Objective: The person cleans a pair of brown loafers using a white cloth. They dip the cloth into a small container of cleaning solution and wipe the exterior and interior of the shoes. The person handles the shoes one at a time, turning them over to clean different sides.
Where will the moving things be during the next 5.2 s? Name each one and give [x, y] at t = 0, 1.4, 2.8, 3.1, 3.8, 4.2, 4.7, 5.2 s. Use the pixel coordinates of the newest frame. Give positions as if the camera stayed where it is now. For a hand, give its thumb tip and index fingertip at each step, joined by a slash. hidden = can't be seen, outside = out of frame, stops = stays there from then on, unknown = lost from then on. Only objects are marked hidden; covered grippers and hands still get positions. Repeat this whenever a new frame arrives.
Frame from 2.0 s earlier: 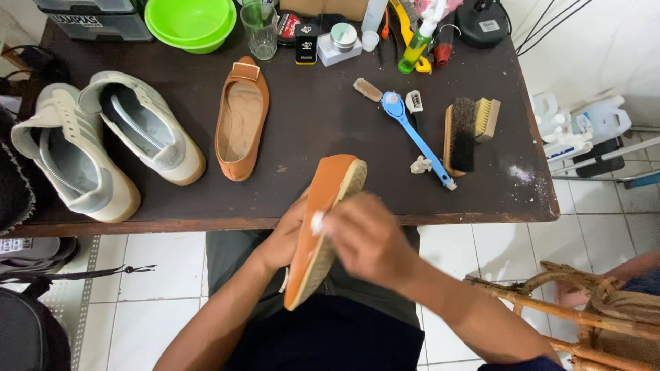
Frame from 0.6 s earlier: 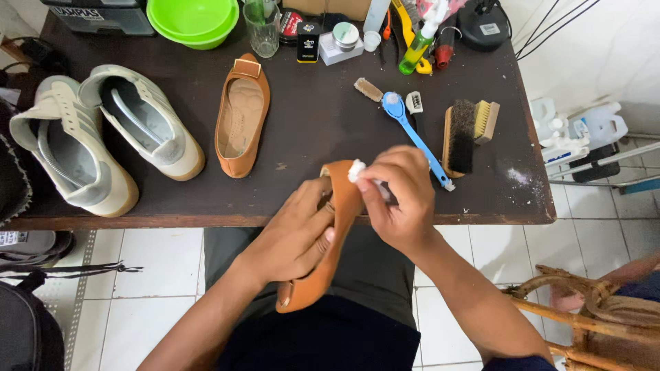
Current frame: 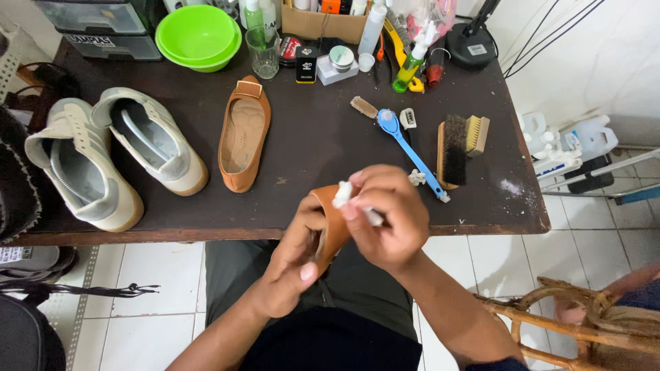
brown loafer with buckle: [330, 229] [346, 193] [314, 209] [314, 216] [310, 219] [318, 203] [320, 203] [328, 214]
small white cloth: [344, 195] [341, 247] [301, 256] [293, 259] [301, 256] [300, 273] [292, 280] [310, 265]
left hand: [312, 266]/[339, 238] [322, 239]/[363, 240] [283, 201]/[315, 235] [267, 197]/[330, 192] [270, 207]/[330, 200] [274, 205]/[324, 185] [280, 199]/[330, 182] [269, 206]/[333, 194]
right hand: [349, 205]/[357, 203] [341, 248]/[350, 251] [304, 253]/[300, 257] [297, 256]/[293, 255] [307, 255]/[306, 257] [299, 272]/[297, 273] [287, 275]/[298, 283] [306, 257]/[309, 259]

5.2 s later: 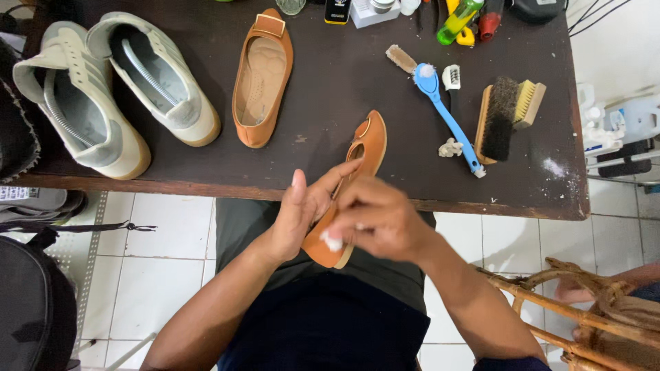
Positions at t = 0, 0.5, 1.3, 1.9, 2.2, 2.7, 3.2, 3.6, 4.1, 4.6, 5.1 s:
brown loafer with buckle: [353, 183] [346, 199] [333, 196] [331, 208] [329, 224] [323, 233] [328, 237] [327, 236] [328, 238] [327, 245] [327, 246]
small white cloth: [332, 240] [372, 169] [354, 188] [349, 185] [351, 197] [337, 226] [382, 193] [371, 203] [378, 197] [360, 214] [372, 194]
left hand: [289, 169]/[359, 161] [274, 187]/[365, 168] [344, 196]/[354, 181] [341, 210]/[350, 204] [339, 216]/[367, 196] [337, 225]/[370, 199] [337, 242]/[351, 232] [334, 241]/[356, 221] [339, 247]/[358, 225] [340, 254]/[350, 239] [349, 251]/[363, 235]
right hand: [327, 232]/[330, 233] [372, 162]/[377, 162] [361, 183]/[361, 187] [353, 176]/[359, 184] [352, 195]/[358, 197] [338, 224]/[338, 224] [375, 193]/[378, 185] [369, 215]/[368, 213] [381, 201]/[393, 187] [364, 220]/[394, 197] [374, 198]/[411, 171]

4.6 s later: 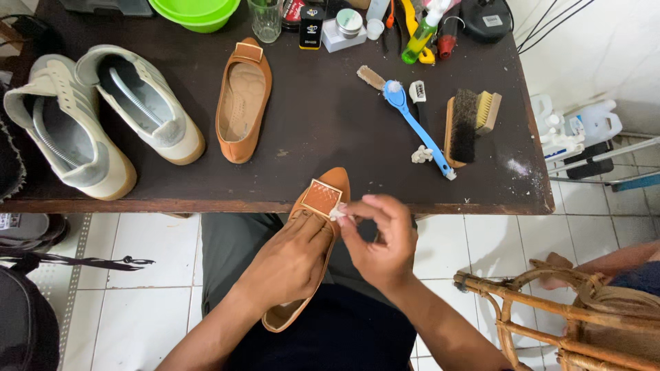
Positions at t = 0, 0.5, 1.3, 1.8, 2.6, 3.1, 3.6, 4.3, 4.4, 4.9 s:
brown loafer with buckle: [309, 247] [309, 247] [308, 249] [307, 247] [299, 266] [289, 245] [317, 203] [311, 194] [306, 186] [306, 187]
small white cloth: [337, 212] [347, 194] [343, 186] [341, 196] [349, 185] [307, 218] [341, 180] [320, 195] [288, 249] [302, 210]
left hand: [322, 255]/[331, 240] [329, 250]/[343, 234] [325, 254]/[334, 241] [326, 253]/[338, 234] [310, 253]/[324, 249] [308, 222]/[310, 230] [324, 174]/[318, 192] [318, 163]/[306, 177] [315, 158]/[303, 172] [321, 155]/[305, 171]
right hand: [341, 219]/[366, 194] [349, 197]/[380, 170] [350, 185]/[385, 157] [352, 202]/[380, 163] [365, 196]/[359, 181] [315, 235]/[307, 241] [336, 194]/[337, 191] [326, 203]/[321, 211] [294, 255]/[295, 263] [309, 217]/[301, 224]

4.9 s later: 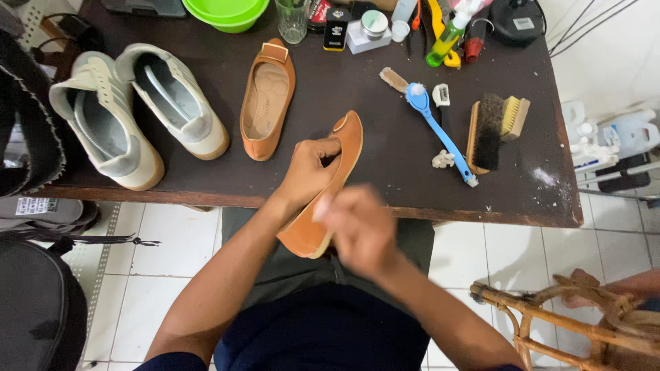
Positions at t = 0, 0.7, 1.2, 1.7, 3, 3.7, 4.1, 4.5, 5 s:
brown loafer with buckle: [326, 185] [335, 175] [343, 160] [350, 166] [333, 141] [332, 137] [319, 145] [311, 158] [292, 215]
small white cloth: [322, 208] [302, 234] [321, 224] [345, 205] [359, 178] [336, 198] [336, 173] [317, 169] [314, 171]
left hand: [342, 155]/[325, 170] [349, 152]/[334, 167] [363, 152]/[360, 139] [371, 168]/[366, 143] [353, 138]/[336, 116] [357, 141]/[339, 118] [330, 141]/[328, 115] [328, 157]/[330, 120] [315, 195]/[315, 146]
right hand: [328, 215]/[319, 221] [299, 236]/[299, 240] [321, 230]/[320, 226] [349, 212]/[346, 205] [359, 176]/[355, 171] [343, 197]/[337, 202] [341, 178]/[341, 184] [316, 180]/[316, 184] [319, 184]/[315, 184]

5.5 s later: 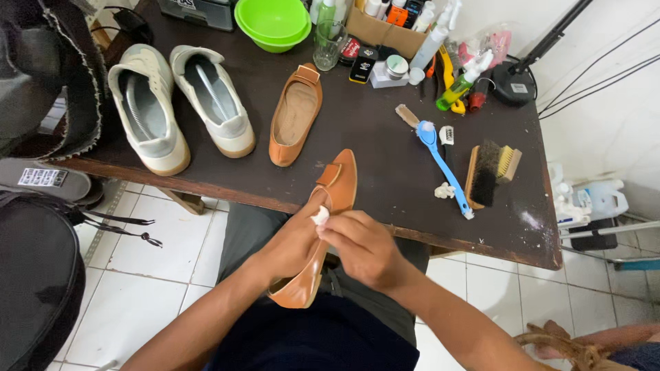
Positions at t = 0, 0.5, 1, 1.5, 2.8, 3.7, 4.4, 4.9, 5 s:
brown loafer with buckle: [320, 229] [327, 241] [329, 232] [324, 227] [353, 208] [351, 262] [341, 271] [339, 264] [338, 264]
small white cloth: [321, 216] [351, 221] [381, 210] [388, 201] [378, 196] [385, 202] [375, 227] [362, 224] [360, 221]
left hand: [330, 228]/[337, 197] [341, 249]/[353, 238] [342, 250]/[359, 235] [346, 250]/[351, 244] [360, 159]/[349, 157] [349, 213]/[368, 196] [346, 219]/[365, 198] [341, 214]/[361, 193] [339, 214]/[358, 193]
right hand: [329, 235]/[316, 236] [356, 224]/[363, 218] [388, 206]/[407, 199] [397, 200]/[408, 191] [385, 192]/[387, 189] [400, 193]/[382, 192] [387, 210]/[363, 219] [364, 223]/[361, 217] [360, 225]/[355, 226]

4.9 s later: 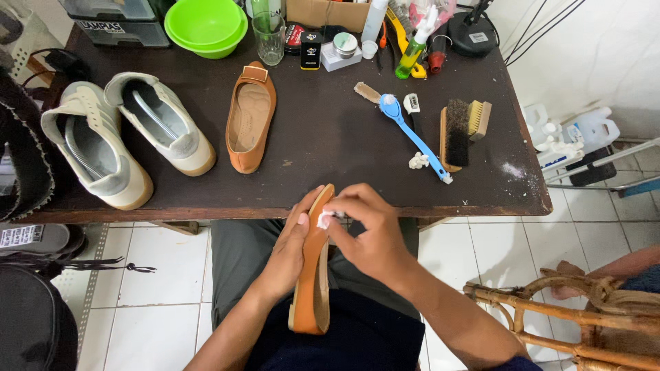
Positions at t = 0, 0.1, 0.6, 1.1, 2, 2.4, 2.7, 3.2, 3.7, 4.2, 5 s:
brown loafer with buckle: [312, 262] [311, 263] [308, 261] [313, 265] [314, 264] [312, 259] [311, 257] [310, 261] [311, 246] [305, 223] [287, 179]
small white cloth: [325, 218] [324, 215] [329, 215] [333, 214] [314, 207] [299, 247] [296, 267] [299, 242] [296, 278] [284, 296] [301, 237]
left hand: [302, 213]/[322, 187] [300, 214]/[320, 187] [292, 218]/[312, 185] [303, 224]/[325, 191] [298, 225]/[313, 195] [296, 216]/[318, 184] [280, 215]/[314, 187] [290, 220]/[307, 188] [295, 240]/[317, 228] [291, 215]/[296, 185] [267, 180]/[272, 152]
right hand: [327, 217]/[323, 211] [324, 219]/[319, 221] [324, 218]/[323, 233] [343, 204]/[335, 213] [323, 204]/[319, 210] [298, 253]/[306, 259] [298, 269]/[306, 277] [305, 252]/[308, 254] [303, 274]/[310, 277] [284, 302]/[289, 301] [312, 240]/[306, 240]

